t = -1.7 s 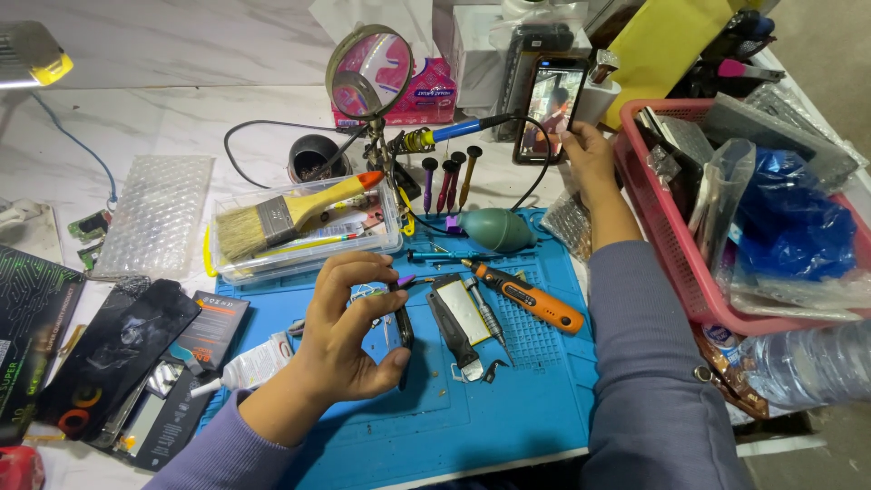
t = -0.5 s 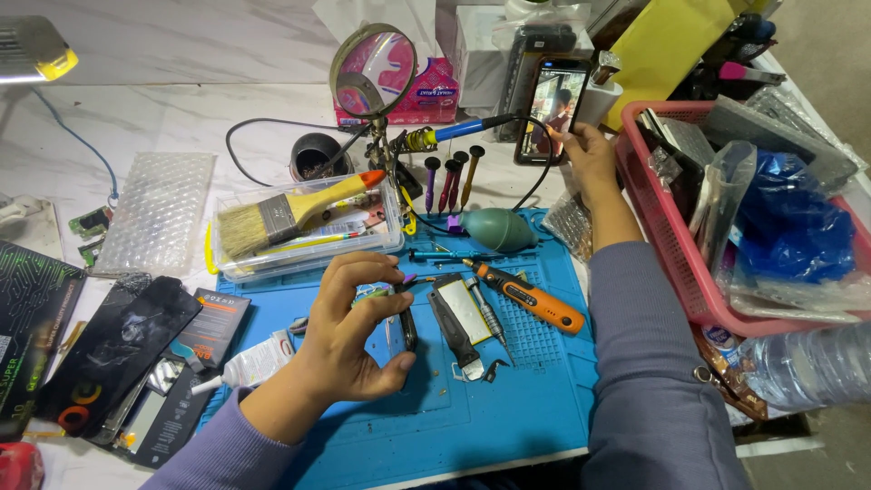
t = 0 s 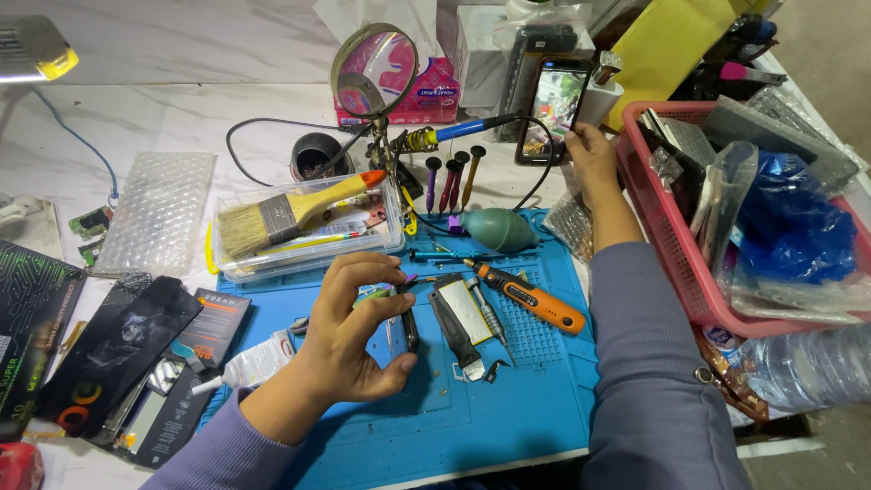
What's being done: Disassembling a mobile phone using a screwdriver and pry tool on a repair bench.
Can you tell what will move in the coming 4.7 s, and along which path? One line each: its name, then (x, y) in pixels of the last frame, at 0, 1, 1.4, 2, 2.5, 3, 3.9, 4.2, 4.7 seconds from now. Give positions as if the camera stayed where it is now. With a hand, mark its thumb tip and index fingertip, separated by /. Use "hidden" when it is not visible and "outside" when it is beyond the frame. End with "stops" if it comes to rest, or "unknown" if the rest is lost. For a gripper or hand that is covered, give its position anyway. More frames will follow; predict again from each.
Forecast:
black phone under repair: (404, 324) (406, 325) (411, 324) (399, 313) (383, 308) (390, 315) (296, 381) (386, 418) (408, 400)
black-handled flat pry tool: (455, 332) (455, 332) (455, 332) (455, 332) (442, 321) (488, 305) (635, 252) (580, 316) (506, 401)
left hand: (412, 356)/(409, 304) (412, 358)/(412, 304) (423, 359)/(415, 304) (424, 328)/(397, 273) (405, 304)/(368, 261) (416, 313)/(372, 270) (374, 341)/(365, 310) (432, 445)/(436, 395) (447, 412)/(437, 362)
right hand: (569, 134)/(570, 127) (570, 135)/(569, 127) (602, 134)/(588, 115) (534, 257)/(517, 233) (446, 345)/(464, 324) (451, 325)/(441, 299) (595, 213)/(586, 209) unknown

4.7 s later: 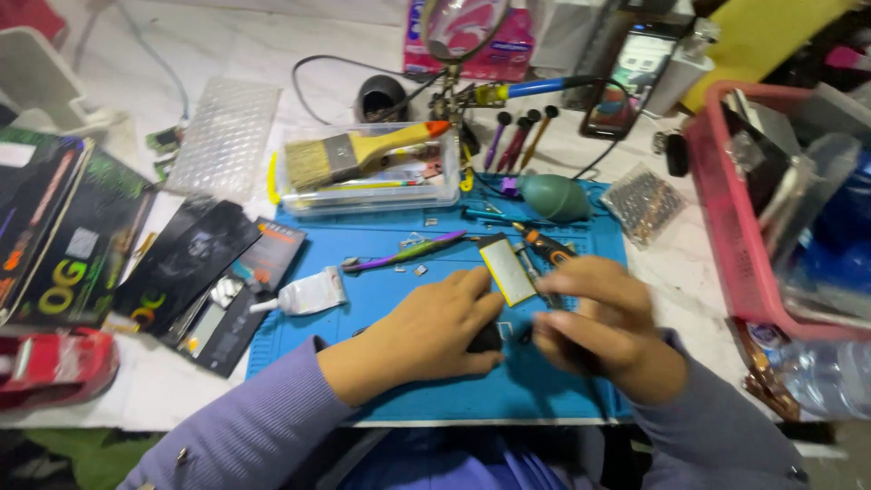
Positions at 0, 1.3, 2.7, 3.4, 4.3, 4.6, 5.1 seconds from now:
black phone under repair: (456, 340) (481, 309) (463, 271) (459, 265) (459, 265) (456, 264) (447, 260)
black-handled flat pry tool: (572, 351) (683, 152) (568, 327) (553, 311) (540, 307) (528, 332) (536, 305)
left hand: (492, 357)/(489, 310) (502, 314)/(470, 266) (485, 267)/(454, 239) (473, 254)/(459, 234) (483, 263)/(461, 239) (481, 263)/(459, 240) (471, 255)/(445, 238)
right hand: (549, 331)/(561, 338) (630, 169)/(653, 168) (506, 294)/(510, 289) (495, 282)/(502, 276) (481, 288)/(495, 286) (480, 292)/(489, 288) (479, 290)/(485, 285)

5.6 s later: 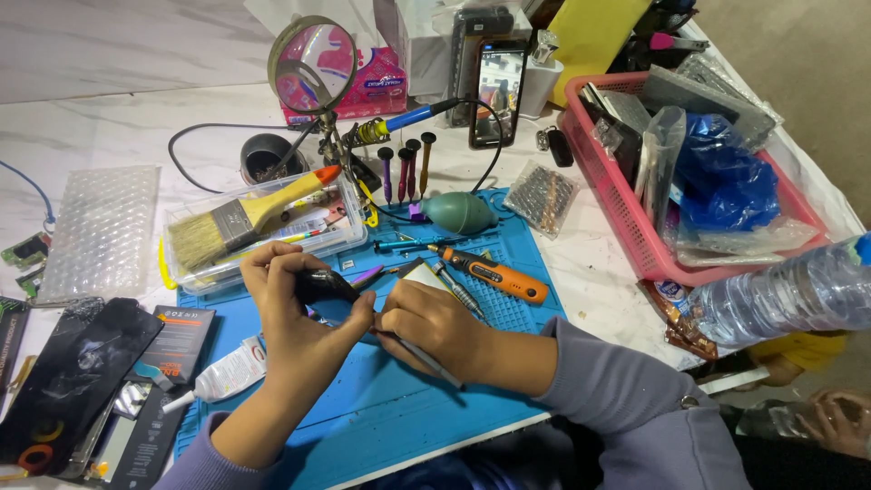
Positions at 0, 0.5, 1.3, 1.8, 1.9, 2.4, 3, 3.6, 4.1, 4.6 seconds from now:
black phone under repair: (333, 297) (323, 290) (326, 290) (324, 289) (327, 292) (329, 294) (328, 293) (347, 313) stops
black-handled flat pry tool: (425, 358) (418, 315) (425, 308) (423, 317) (420, 302) (413, 291) (407, 358) (520, 184) (503, 168) (503, 168)
left hand: (373, 290)/(319, 273) (358, 281)/(308, 262) (355, 283)/(305, 260) (345, 275)/(298, 258) (343, 274)/(300, 261) (343, 272)/(300, 256) (340, 272)/(294, 263) (348, 265)/(322, 262) stops
right hand: (372, 328)/(377, 329) (367, 322)/(371, 314) (376, 323)/(379, 317) (377, 333)/(379, 323) (380, 334)/(378, 317) (374, 333)/(380, 314) (372, 332)/(390, 338) (507, 197)/(526, 194) (533, 112)/(530, 103) (527, 119)/(506, 73)

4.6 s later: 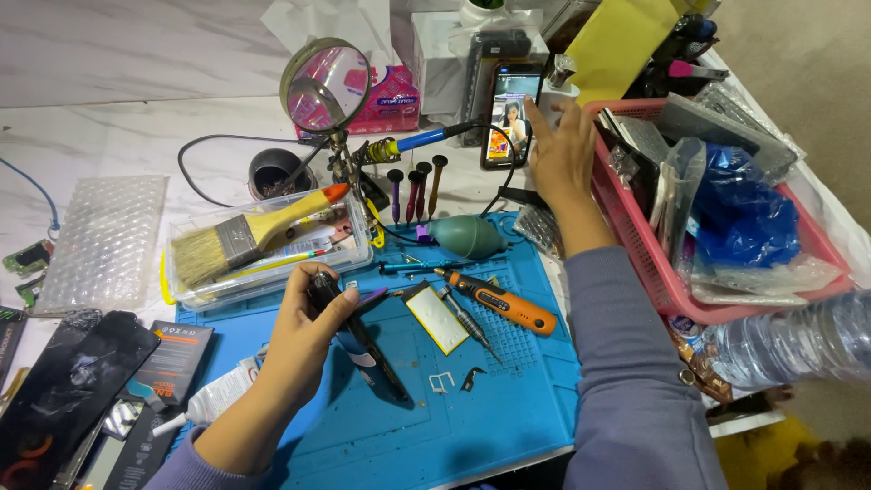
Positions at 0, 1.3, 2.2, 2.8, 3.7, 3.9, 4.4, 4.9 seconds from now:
right hand: (545, 145)/(526, 98) (537, 154)/(524, 151) (527, 121)/(537, 86) (536, 147)/(510, 124) (542, 144)/(529, 120) (541, 145)/(529, 122) (542, 146)/(530, 125) (521, 150)/(537, 125)

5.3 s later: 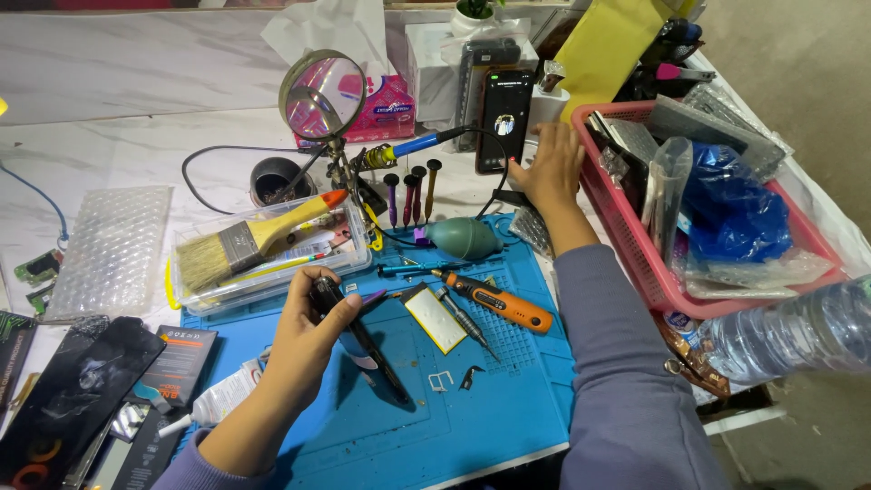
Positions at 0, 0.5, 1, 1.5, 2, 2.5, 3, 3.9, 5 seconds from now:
black-handled flat pry tool: (512, 197) (512, 197) (516, 199) (542, 164) (440, 316) (438, 337) (442, 315) (470, 273) (452, 328)
smartphone with lit screen: (504, 122) (504, 122) (504, 122) (504, 122) (504, 122) (504, 122) (504, 122) (504, 122) (527, 109)
left hand: (354, 297)/(336, 289) (358, 298)/(339, 289) (385, 333)/(358, 289) (391, 358)/(359, 273) (347, 317)/(307, 267) (364, 316)/(323, 273) (381, 320)/(333, 279) (381, 317)/(337, 282) (375, 314)/(344, 272)
right hand: (510, 160)/(536, 133) (537, 149)/(538, 142) (516, 196)/(526, 191) (546, 187)/(554, 170) (412, 329)/(411, 295) (408, 351)/(405, 333) (413, 341)/(411, 328) (455, 292)/(469, 311) (552, 115)/(546, 113)

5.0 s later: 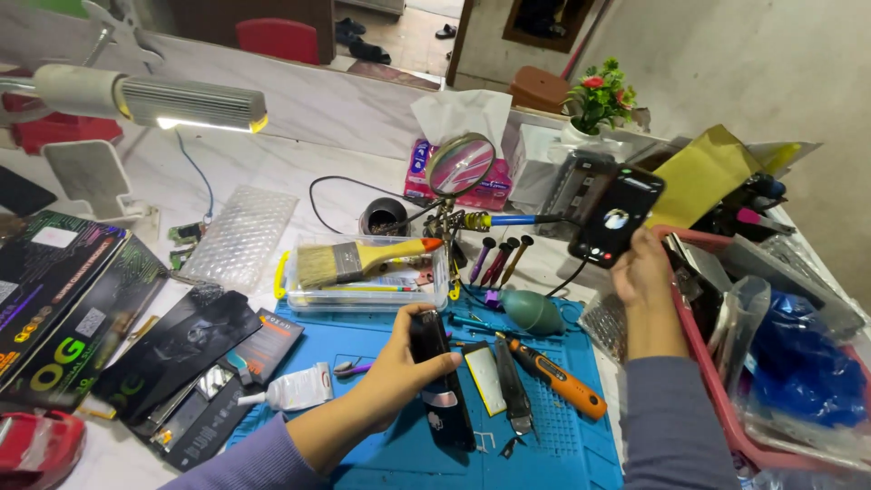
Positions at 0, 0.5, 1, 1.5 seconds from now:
black phone under repair: (441, 381) (441, 423) (438, 436) (424, 447)
smartphone with lit screen: (616, 218) (750, 213) (627, 321) (656, 356)
left hand: (458, 355)/(434, 310) (471, 435)/(483, 372) (477, 436)/(488, 379) (463, 446)/(481, 388)
right hand: (636, 228)/(631, 224) (804, 267)/(743, 180) (567, 415)/(630, 299) (670, 418)/(542, 339)

